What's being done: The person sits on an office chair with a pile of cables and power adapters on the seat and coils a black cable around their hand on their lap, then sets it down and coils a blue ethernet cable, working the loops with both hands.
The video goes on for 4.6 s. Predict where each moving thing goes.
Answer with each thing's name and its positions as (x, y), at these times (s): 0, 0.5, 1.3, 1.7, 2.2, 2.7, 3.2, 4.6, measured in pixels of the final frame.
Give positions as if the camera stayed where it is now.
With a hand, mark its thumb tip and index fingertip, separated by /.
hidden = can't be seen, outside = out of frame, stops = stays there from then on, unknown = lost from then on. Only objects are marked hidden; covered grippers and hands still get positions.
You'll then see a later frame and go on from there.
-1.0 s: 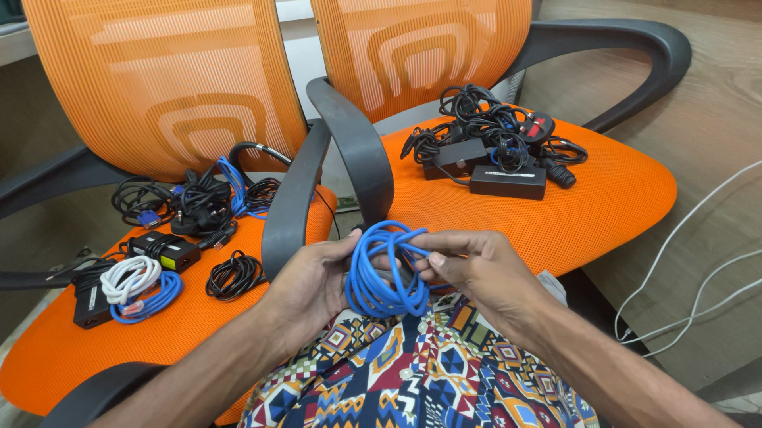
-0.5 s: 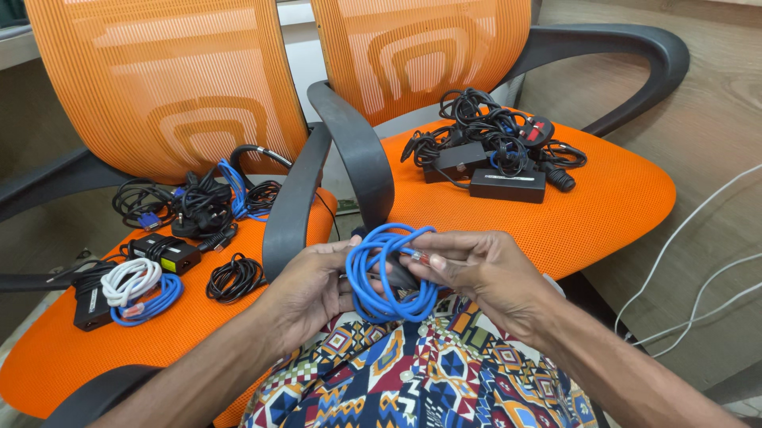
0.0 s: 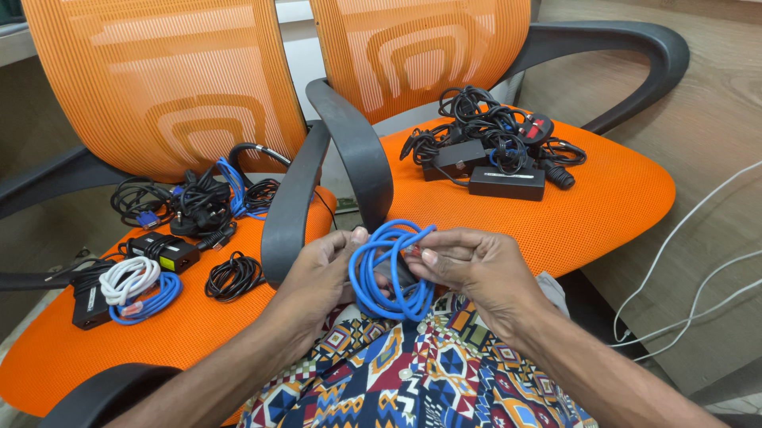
blue ethernet cable: (392, 271) (393, 275) (399, 289) (400, 293) (441, 243) (453, 278) (373, 273) (392, 253)
left hand: (363, 232)/(380, 251) (368, 243)/(370, 242) (385, 254)/(396, 239) (385, 260)/(383, 253) (362, 233)/(370, 256) (426, 293)/(419, 270) (355, 217)/(356, 222) (299, 190)/(301, 214)
right hand: (428, 255)/(420, 243) (425, 253)/(421, 242) (416, 255)/(415, 247) (402, 260)/(408, 248) (485, 195)/(486, 187) (482, 210)/(465, 197) (415, 236)/(404, 246) (500, 229)/(505, 221)

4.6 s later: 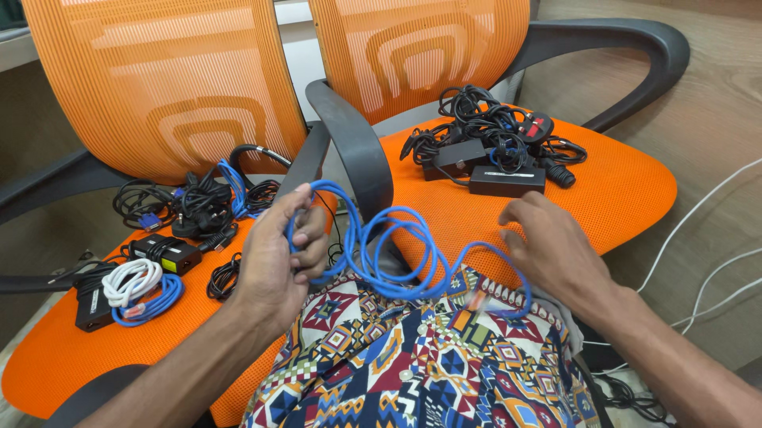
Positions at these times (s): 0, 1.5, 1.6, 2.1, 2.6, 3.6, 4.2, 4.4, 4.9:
blue ethernet cable: (391, 252) (385, 249) (388, 253) (385, 248) (374, 226) (383, 234) (371, 242) (366, 247) (391, 250)
left hand: (298, 190)/(300, 213) (372, 251)/(369, 243) (375, 255)/(372, 245) (357, 231)/(369, 232) (338, 217)/(358, 222) (353, 242)/(367, 238) (381, 271)/(367, 251) (393, 269)/(366, 237) (375, 249)/(377, 254)
right hand: (499, 227)/(505, 219) (437, 235)/(427, 224) (437, 225)/(424, 222) (426, 242)/(436, 224) (411, 273)/(428, 254) (446, 247)/(428, 236) (427, 256)/(414, 254) (425, 250)/(410, 247) (433, 253)/(417, 257)

